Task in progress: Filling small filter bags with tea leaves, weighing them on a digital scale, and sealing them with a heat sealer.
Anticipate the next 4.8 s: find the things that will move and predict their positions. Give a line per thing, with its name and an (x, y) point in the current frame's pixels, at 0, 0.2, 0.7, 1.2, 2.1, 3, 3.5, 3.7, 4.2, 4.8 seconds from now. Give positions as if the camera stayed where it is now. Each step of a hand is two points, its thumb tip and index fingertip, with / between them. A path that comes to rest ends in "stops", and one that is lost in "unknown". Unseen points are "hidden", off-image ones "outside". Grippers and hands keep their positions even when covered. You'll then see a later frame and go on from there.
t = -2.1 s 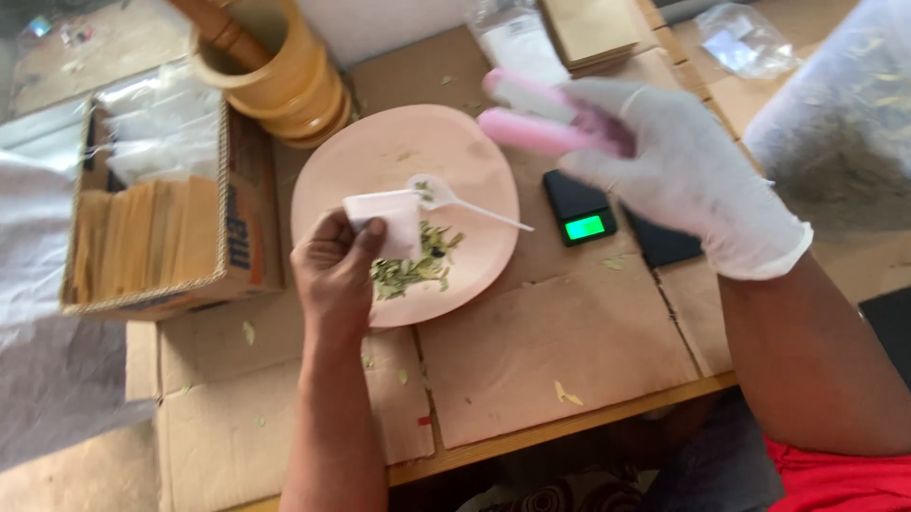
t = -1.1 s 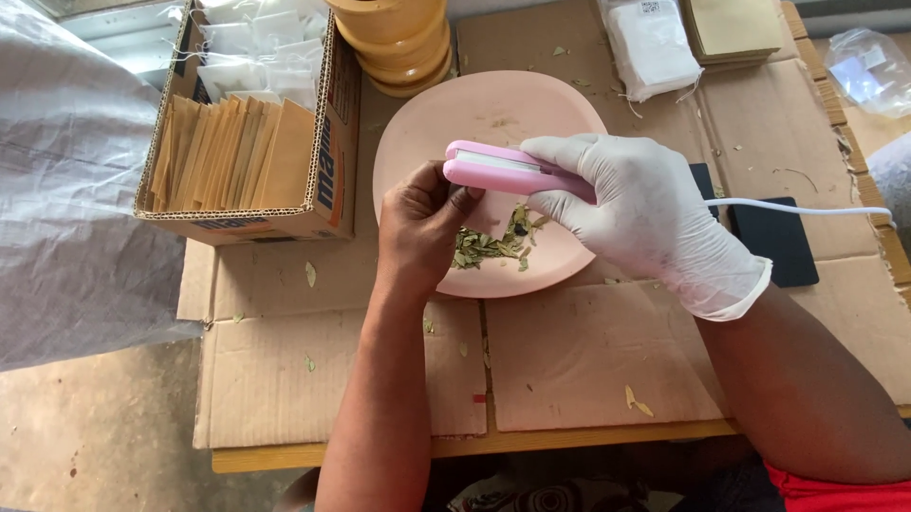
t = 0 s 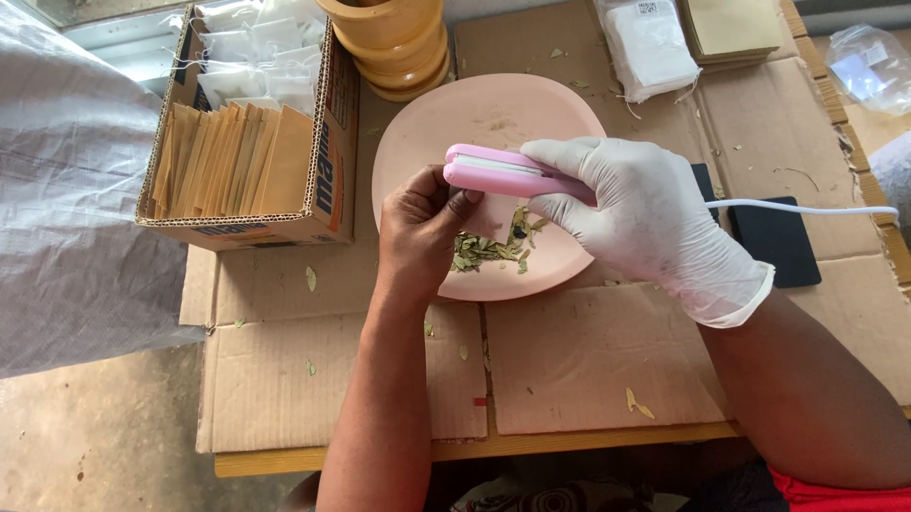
pink heat sealer: (525, 175) (525, 176) (527, 176) (529, 176) (537, 182) stops
white filter tea bag: (488, 212) (488, 213) (491, 212) (493, 213) (505, 212) stops
left hand: (475, 187)/(481, 175) (475, 187)/(479, 177) (478, 188)/(481, 178) (481, 188)/(483, 182) (496, 199)/(496, 188) (504, 220)/(504, 191) (501, 218)/(503, 200) (499, 218)/(501, 202) (495, 205)/(490, 213) (494, 204)/(490, 208)
right hand: (540, 205)/(527, 148) (542, 203)/(527, 149) (543, 204)/(528, 149) (542, 204)/(528, 154) (546, 203)/(533, 164) (558, 206)/(543, 162) stops

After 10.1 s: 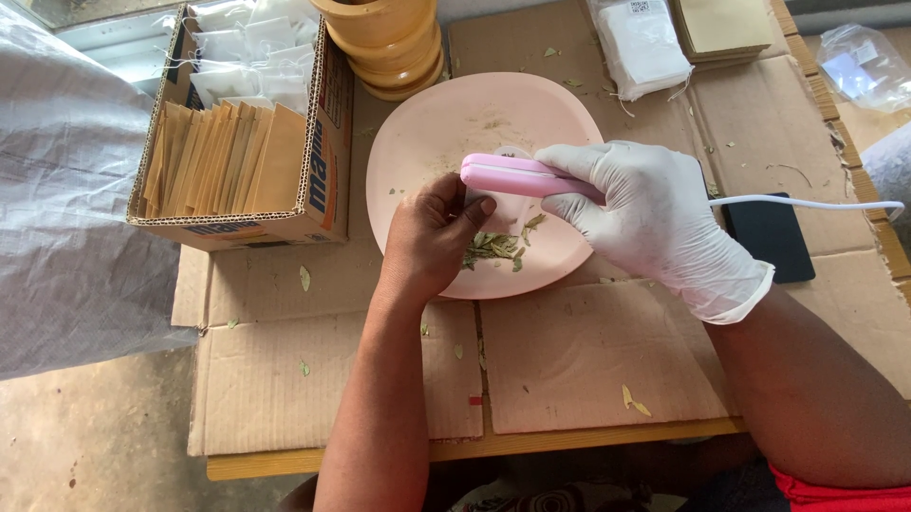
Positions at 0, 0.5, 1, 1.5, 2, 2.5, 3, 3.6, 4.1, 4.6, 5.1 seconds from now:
pink heat sealer: (538, 178) (538, 177) (538, 177) (537, 178) (539, 178) (539, 177) (539, 177) (550, 163) (729, 99) (743, 136) (755, 146)
white filter tea bag: (503, 208) (502, 207) (503, 207) (503, 208) (503, 208) (503, 207) (503, 207) (502, 205) (499, 191) (498, 188) (492, 189)
left hand: (488, 201)/(489, 206) (489, 202)/(486, 208) (488, 202)/(483, 211) (488, 202)/(485, 210) (489, 201)/(486, 210) (489, 203)/(488, 207) (488, 204)/(485, 211) (487, 204)/(472, 219) (485, 199)/(483, 210) (484, 197)/(489, 189) (484, 196)/(481, 207)
right hand: (555, 204)/(537, 160) (555, 204)/(537, 163) (555, 202)/(537, 162) (555, 203)/(537, 162) (556, 204)/(538, 160) (553, 202)/(538, 163) (554, 203)/(538, 160) (553, 197)/(552, 124) (728, 128)/(736, 81) (743, 160)/(770, 154) (506, 187)/(488, 155)

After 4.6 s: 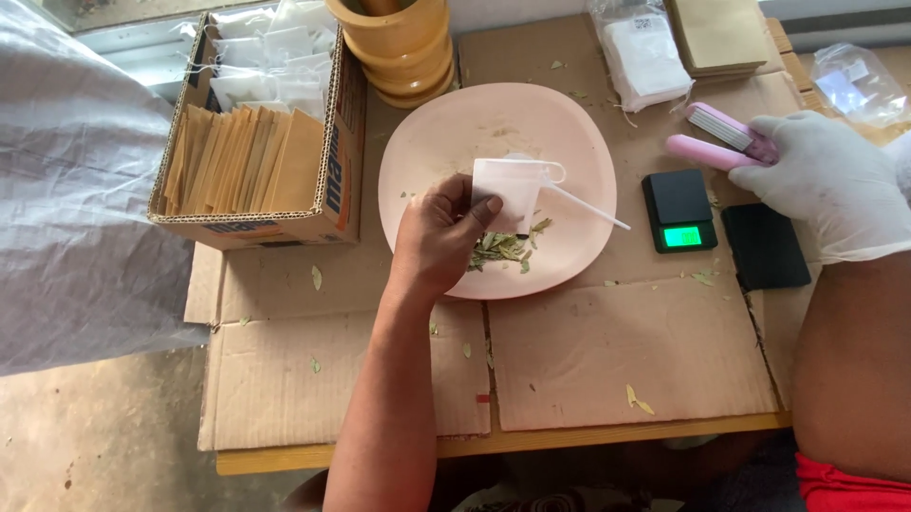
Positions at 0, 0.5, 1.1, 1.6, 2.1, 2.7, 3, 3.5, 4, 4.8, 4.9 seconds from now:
white filter tea bag: (507, 193) (501, 194) (463, 288) (469, 290) (487, 296) stops
brown paper envelope: (717, 31) (717, 31) (717, 31) (717, 31) (717, 31) (717, 31) (736, 19) (745, 6) (530, 161) (531, 189) (531, 188)
left hand: (494, 201)/(499, 194) (495, 200)/(492, 211) (401, 166)/(416, 157) (417, 171)/(425, 161) (421, 171)/(425, 162) (432, 169)/(433, 166) (435, 170)/(436, 168) (433, 171)/(434, 167) (502, 187)/(471, 146) (522, 198)/(509, 189) (514, 193)/(501, 186)
right hand: (741, 171)/(766, 165) (517, 191)/(500, 161) (471, 273)/(462, 267) (478, 268)/(470, 252) (513, 199)/(507, 173) (728, 82)/(728, 45) (729, 65)/(718, 68) (791, 11)/outside (571, 152)/(559, 133) (541, 185)/(548, 172) (543, 191)/(546, 173)

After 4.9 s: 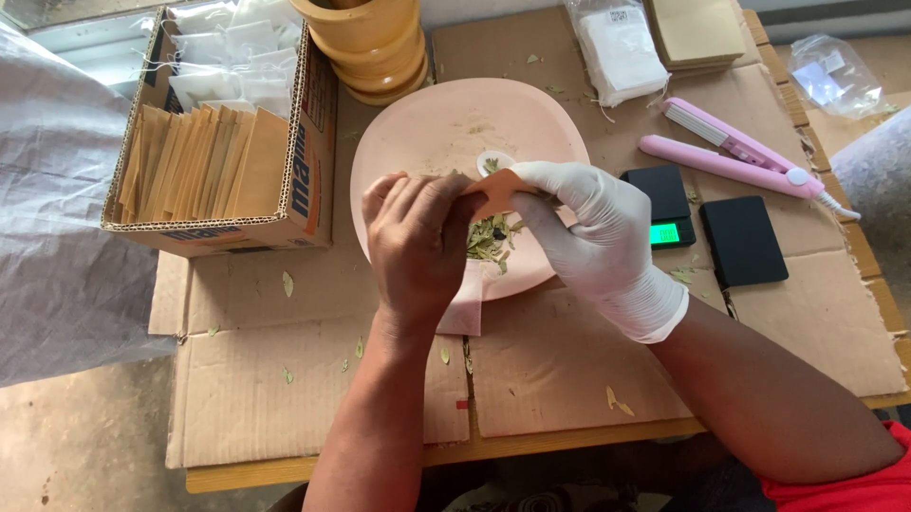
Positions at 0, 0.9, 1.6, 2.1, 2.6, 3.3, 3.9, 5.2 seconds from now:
brown paper envelope: (497, 191) (473, 195) (488, 169) (512, 172) (515, 176) stops
left hand: (487, 193)/(473, 187) (494, 204)/(452, 144) (510, 207)/(502, 189) (517, 208)/(504, 188) (501, 206)/(505, 193) (502, 212)/(506, 201) (488, 203)/(491, 195) (522, 225)/(509, 207)

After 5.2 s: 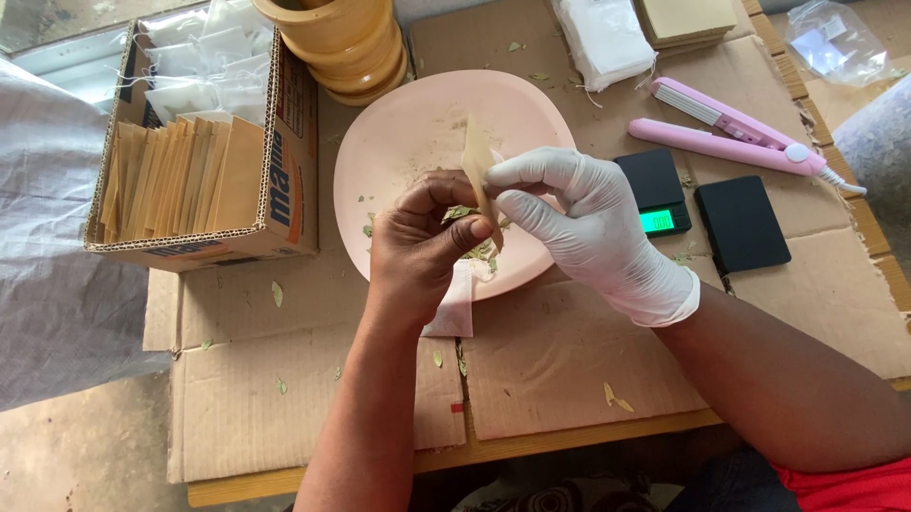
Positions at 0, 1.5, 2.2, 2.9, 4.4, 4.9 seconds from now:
brown paper envelope: (481, 176) (470, 161) (473, 163) (473, 164) (483, 173) (471, 160)
left hand: (498, 222)/(485, 204) (520, 222)/(489, 203) (516, 221)/(492, 204) (515, 215)/(494, 201) stops
right hand: (499, 191)/(493, 165) (502, 201)/(495, 171) (506, 203)/(499, 174) (500, 205)/(494, 171) (496, 204)/(490, 166) (486, 211)/(480, 173)

